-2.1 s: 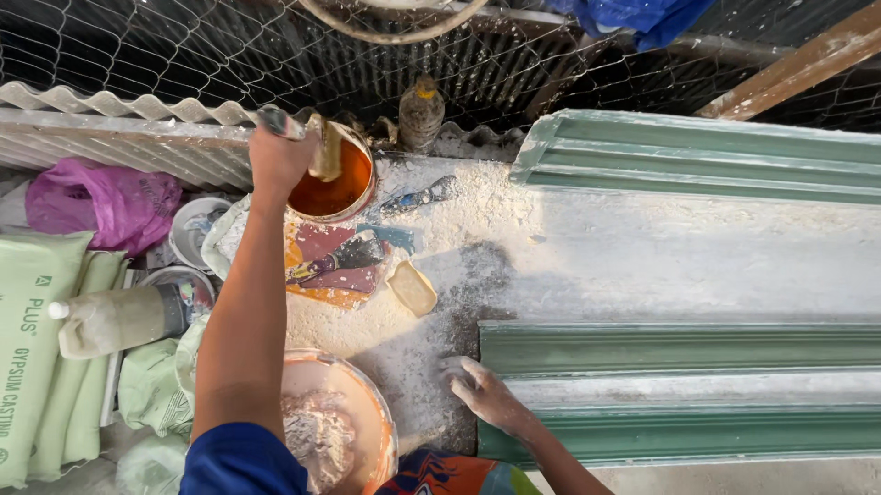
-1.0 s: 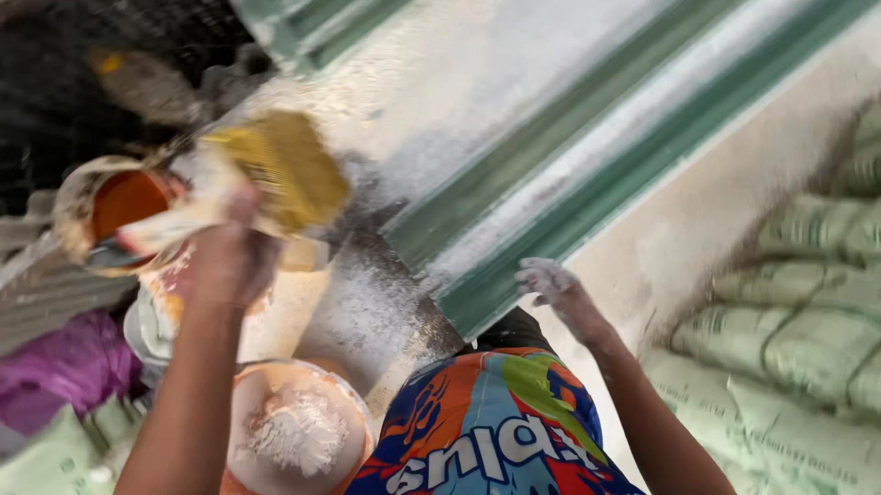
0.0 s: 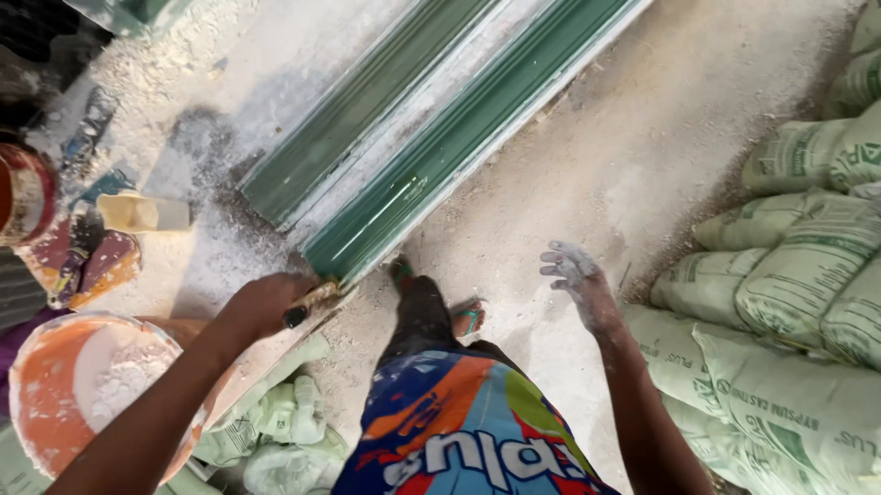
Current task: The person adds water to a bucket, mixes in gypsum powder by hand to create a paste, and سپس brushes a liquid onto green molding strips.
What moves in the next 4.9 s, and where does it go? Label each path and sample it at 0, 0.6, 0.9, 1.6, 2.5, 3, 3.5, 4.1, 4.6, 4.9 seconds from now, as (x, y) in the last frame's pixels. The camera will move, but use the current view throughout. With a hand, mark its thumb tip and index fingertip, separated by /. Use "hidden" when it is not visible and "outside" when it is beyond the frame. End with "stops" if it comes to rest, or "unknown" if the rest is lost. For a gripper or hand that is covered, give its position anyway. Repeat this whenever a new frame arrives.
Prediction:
wide paintbrush with black-tipped wooden handle: (314, 301) (552, 79) outside outside outside outside outside outside (415, 206) (341, 271)
left hand: (315, 314)/(317, 301) (543, 98)/(540, 81) (651, 2)/outside outside outside outside outside outside (412, 197)/(406, 180) (333, 273)/(328, 249)
right hand: (561, 268)/(555, 249) (636, 158)/(627, 147) (726, 66)/(714, 65) outside outside outside outside outside (568, 90)/(549, 96) (521, 138)/(506, 139)

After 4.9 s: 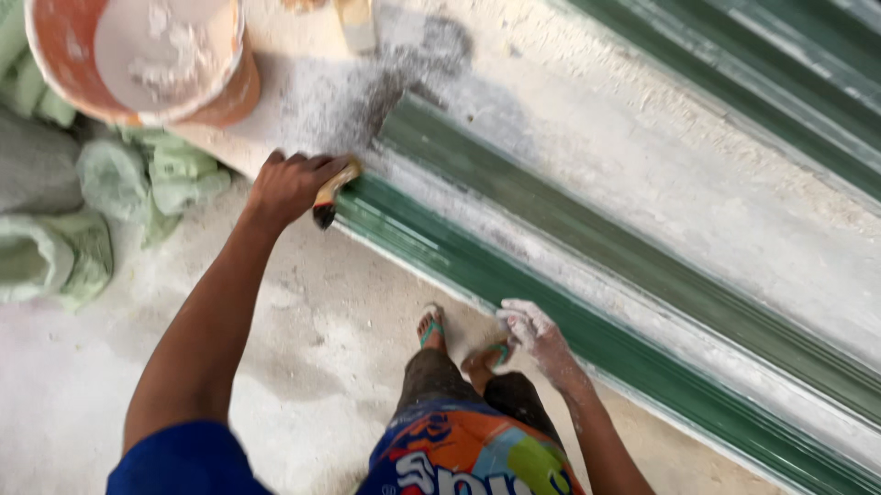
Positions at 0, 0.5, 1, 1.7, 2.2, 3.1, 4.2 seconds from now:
wide paintbrush with black-tipped wooden handle: (333, 187) (325, 210) (529, 310) (845, 491) outside outside outside
left hand: (329, 180)/(351, 169) (336, 221)/(326, 207) (537, 324)/(529, 310) outside/(835, 482) outside outside outside
right hand: (514, 323)/(509, 309) (538, 346)/(527, 333) (645, 432)/(633, 414) outside outside outside outside

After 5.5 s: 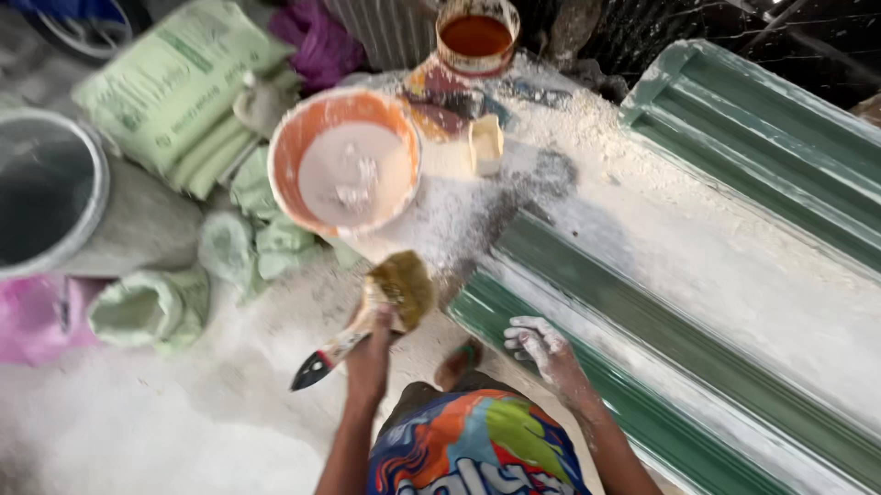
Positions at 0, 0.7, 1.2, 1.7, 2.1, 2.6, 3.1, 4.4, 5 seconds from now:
wide paintbrush with black-tipped wooden handle: (369, 316) outside outside outside (597, 225) (486, 252) (539, 296) outside outside
left hand: (386, 314)/(387, 301) (475, 10)/(444, 24) (472, 9)/(472, 12) outside (590, 241)/(605, 237) (469, 252)/(498, 256) (519, 288)/(542, 291) outside outside
right hand: (526, 340)/(512, 331) (528, 304)/(529, 293) (526, 317)/(530, 313) (521, 327)/(524, 318) (510, 357)/(515, 351) (496, 389)/(501, 381) (527, 413)/(529, 403) outside outside

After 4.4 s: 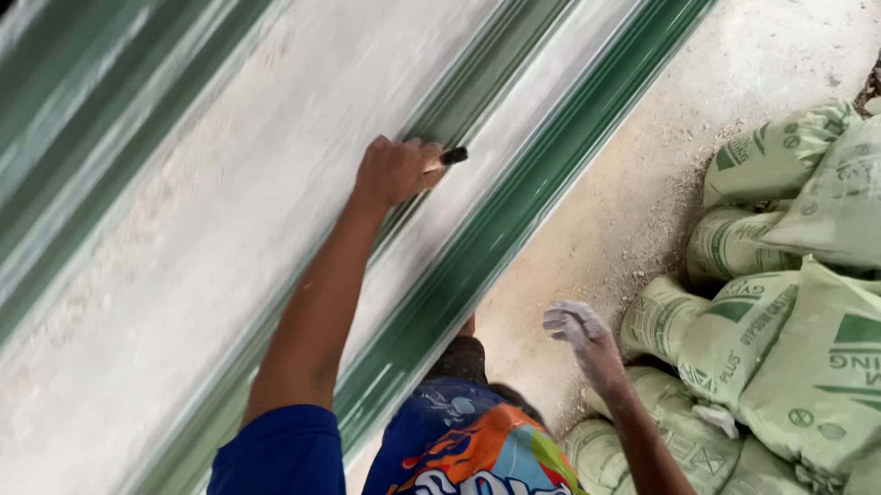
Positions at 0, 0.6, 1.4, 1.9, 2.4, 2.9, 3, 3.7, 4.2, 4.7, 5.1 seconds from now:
wide paintbrush with black-tipped wooden handle: (440, 161) outside outside outside outside (460, 65) (433, 98) (259, 297) outside outside outside
left hand: (442, 177)/(427, 168) outside outside outside outside (470, 81)/(461, 51) (442, 114)/(431, 83) (272, 317)/(255, 291) outside/(123, 492) outside outside
right hand: (568, 324)/(557, 311) (741, 38)/(735, 32) outside outside (779, 8)/(772, 16) (720, 201)/(718, 194) (699, 219)/(697, 207) (589, 447)/(587, 427) (384, 447)/(377, 428) (241, 491)/(258, 473) (257, 492)/(269, 461)

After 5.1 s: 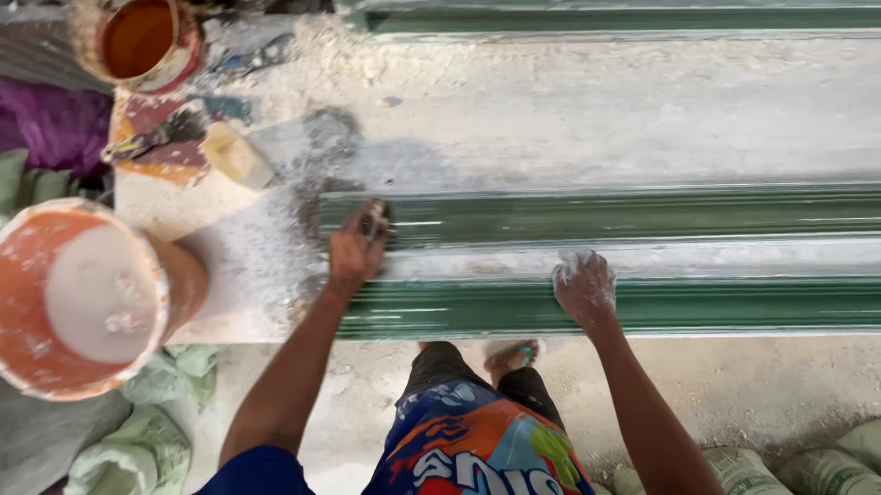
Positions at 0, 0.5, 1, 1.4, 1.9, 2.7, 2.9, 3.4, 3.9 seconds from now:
wide paintbrush with black-tipped wooden handle: (373, 217) (663, 210) outside outside outside outside outside outside outside
left hand: (386, 231)/(376, 209) (644, 225)/(640, 198) (846, 227)/(852, 195) outside outside outside outside outside outside
right hand: (557, 275)/(566, 266) (736, 268)/(741, 262) outside/(868, 267) outside outside outside outside outside (733, 324)/(717, 328)

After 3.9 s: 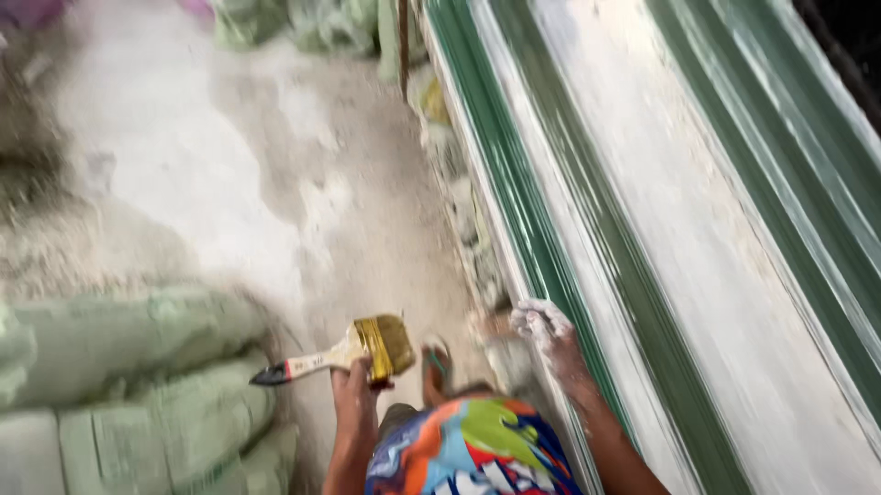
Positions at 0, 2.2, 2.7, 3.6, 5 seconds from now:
wide paintbrush with black-tipped wooden handle: (347, 355) outside stops
left hand: (367, 367)/(363, 363) outside outside outside outside
right hand: (532, 324)/(522, 315) outside outside outside outside

